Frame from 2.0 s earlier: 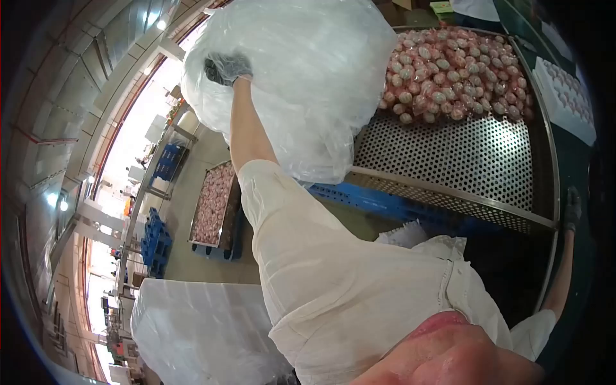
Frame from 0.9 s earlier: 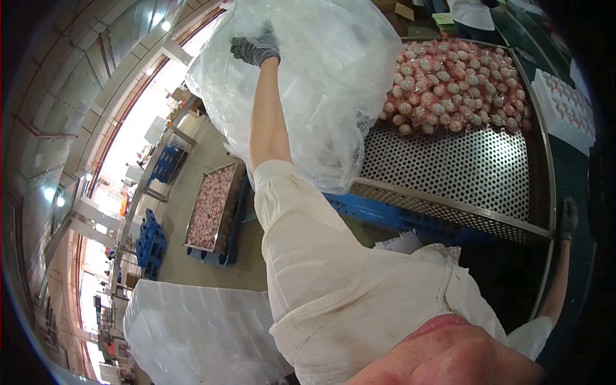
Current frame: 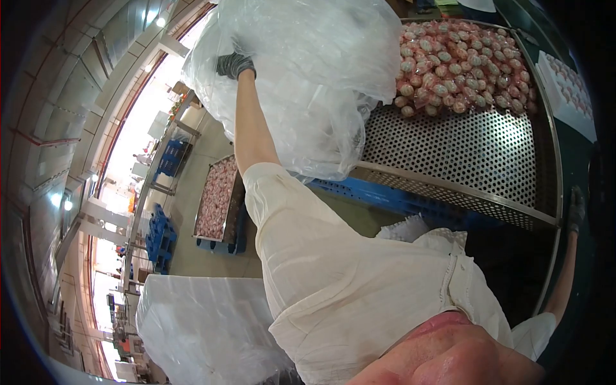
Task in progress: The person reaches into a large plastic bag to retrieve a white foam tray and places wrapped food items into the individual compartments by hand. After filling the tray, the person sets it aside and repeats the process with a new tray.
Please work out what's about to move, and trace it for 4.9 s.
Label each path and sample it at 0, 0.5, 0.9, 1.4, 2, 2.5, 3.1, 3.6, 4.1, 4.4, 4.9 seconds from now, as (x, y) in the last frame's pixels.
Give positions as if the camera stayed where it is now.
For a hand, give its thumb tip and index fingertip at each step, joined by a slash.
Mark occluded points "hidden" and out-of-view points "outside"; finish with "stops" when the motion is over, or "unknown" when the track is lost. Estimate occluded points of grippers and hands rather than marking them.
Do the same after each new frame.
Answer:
large translucent plastic bag: (296, 79) (296, 80) (295, 79) (298, 70) (311, 62) stops
white foam compartment tray: hidden hidden hidden hidden (500, 139) (495, 148) (515, 140) (516, 139) (494, 157) stops
white foam tray lid: hidden hidden hidden hidden (518, 132) (502, 131) (471, 130) (485, 157) (487, 146) stops
left hand: (236, 41)/(215, 60) (241, 46)/(214, 61) (272, 20)/(227, 30) (292, 38)/(241, 51) (484, 172)/(495, 149) (491, 145)/(481, 138) (464, 144)/(459, 139) (467, 160)/(463, 157) (465, 129)/(465, 134) (427, 72)/(412, 62) (426, 76)/(410, 65)
right hand: (574, 195)/(574, 189) (574, 197)/(575, 191) (575, 197)/(575, 191) (574, 199)/(575, 192) (554, 188)/(554, 181) (504, 153)/(519, 148) (491, 146)/(496, 130) (528, 158)/(534, 159) (513, 166)/(518, 161) (512, 165)/(517, 159) (512, 161)/(517, 158)

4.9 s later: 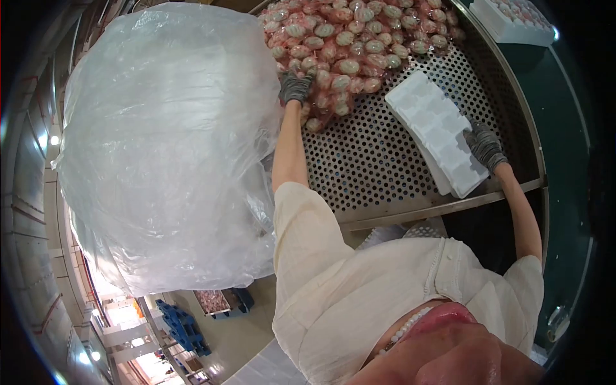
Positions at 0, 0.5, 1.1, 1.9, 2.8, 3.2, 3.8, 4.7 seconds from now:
white foam compartment tray: (438, 132) (445, 129) (454, 129) (452, 126) (464, 125) (467, 127) (455, 136) (455, 136)
wrapped egg in red-printed plastic: hidden hidden hidden hidden (368, 160) (395, 130) (438, 123) (446, 129)
left hand: (314, 73)/(289, 68) (344, 115)/(327, 99) (328, 75)/(303, 64) (347, 111)/(336, 93) (371, 169)/(368, 147) (396, 134)/(392, 122) (435, 127)/(435, 114) (447, 135)/(441, 117)
right hand: (467, 133)/(471, 121) (472, 133)/(476, 122) (480, 136)/(485, 130) (438, 170)/(431, 148) (423, 158)/(422, 140) (457, 154)/(464, 127) (460, 136)/(456, 128) (477, 129)/(474, 124)

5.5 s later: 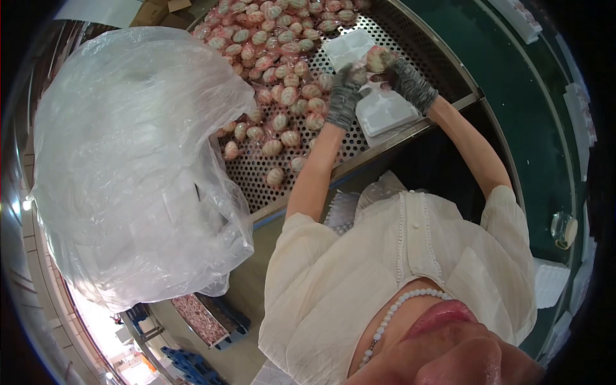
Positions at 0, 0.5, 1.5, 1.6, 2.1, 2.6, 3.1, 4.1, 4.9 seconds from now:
wrapped egg in red-printed plastic: (378, 60) (391, 70) (388, 87) stops
wrapped egg in red-printed plastic: hidden hidden hidden hidden hidden hidden hidden (302, 107) (369, 68)
left hand: (352, 73)/(348, 67) (377, 73)/(373, 71) (377, 92)/(376, 84) (376, 92)/(377, 84) (384, 106)/(377, 85) (377, 96)/(375, 91) (378, 96)/(377, 88) (316, 117)/(308, 112) (346, 67)/(341, 61)
right hand: (387, 60)/(375, 56) (391, 73)/(393, 55) (394, 93)/(392, 77) (391, 88)/(391, 77) (398, 94)/(388, 77) (396, 92)/(388, 75) (389, 90)/(391, 82) (385, 93)/(392, 96) (370, 83)/(370, 70)

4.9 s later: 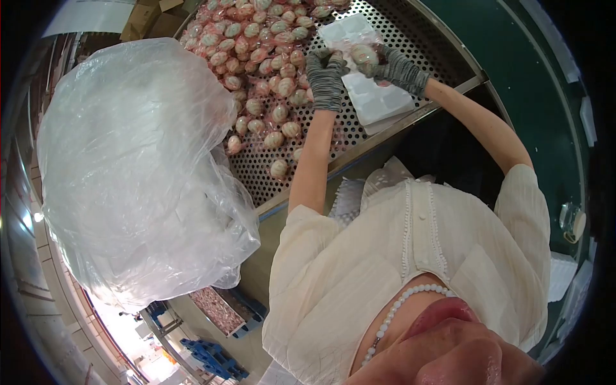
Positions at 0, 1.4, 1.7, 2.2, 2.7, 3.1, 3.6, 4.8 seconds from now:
wrapped egg in red-printed plastic: (363, 55) (372, 55) (373, 54) (370, 56) (372, 58) stops
wrapped egg in red-printed plastic: hidden hidden hidden hidden hidden (276, 85) (273, 81) (369, 42)
left hand: (338, 56)/(333, 49) (368, 71)/(364, 56) (364, 67)/(363, 62) (359, 61)/(360, 53) (339, 58)/(336, 48) (294, 91)/(278, 82) (273, 78)/(275, 77) (353, 34)/(352, 36)
right hand: (364, 71)/(365, 56) (373, 58)/(383, 45) (382, 57)/(379, 45) (369, 57)/(373, 47) (374, 61)/(375, 55) (372, 60)/(376, 60) (378, 62)/(377, 54) (371, 52)/(368, 31)

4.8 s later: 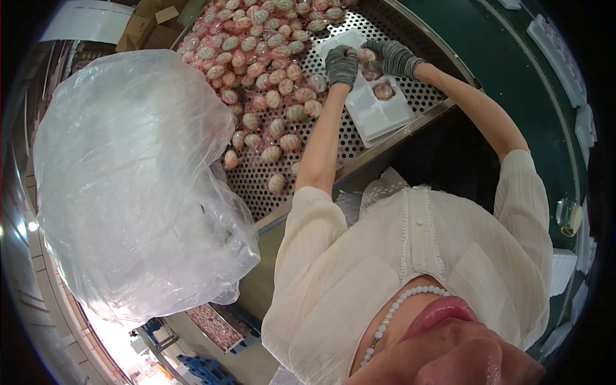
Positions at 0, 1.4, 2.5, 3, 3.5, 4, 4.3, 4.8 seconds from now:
wrapped egg in red-printed plastic: hidden hidden hidden hidden (303, 97) (311, 79) (352, 49) (356, 30)
left hand: (350, 48)/(348, 50) (353, 71)/(352, 62) (350, 70)/(351, 62) (347, 68)/(347, 62) (311, 121)/(308, 103) (301, 77)/(313, 78) (343, 56)/(344, 59) (342, 33)/(342, 33)
right hand: (368, 66)/(365, 45) (360, 52)/(360, 43) (363, 55)/(363, 46) (356, 60)/(358, 53) (357, 59)/(360, 54) (331, 87)/(324, 63) (352, 61)/(353, 37) (354, 30)/(355, 20)

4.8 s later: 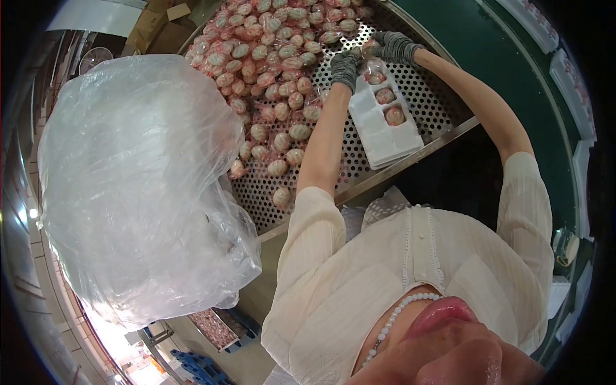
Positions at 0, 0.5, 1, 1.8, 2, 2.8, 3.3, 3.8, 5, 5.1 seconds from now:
wrapped egg in red-printed plastic: (371, 48) (367, 47) (367, 46) (367, 54) (364, 54) (369, 57) (371, 57) (369, 56) (372, 62) (372, 62)
left hand: (356, 50)/(356, 50) (358, 56)/(355, 54) (357, 54)/(356, 51) (354, 55)/(352, 52) (348, 55)/(346, 51) (358, 64)/(361, 56) (362, 65)/(364, 56) (363, 68)/(363, 60) (316, 96)/(313, 90) (308, 93)/(309, 86)
right hand: (368, 49)/(370, 37) (365, 51)/(371, 38) (366, 47)/(371, 35) (368, 58)/(372, 49) (366, 55)/(374, 48) (374, 55)/(372, 48) (369, 54)/(370, 48) (369, 61)/(375, 53) (371, 79)/(366, 65) (352, 89)/(346, 73)

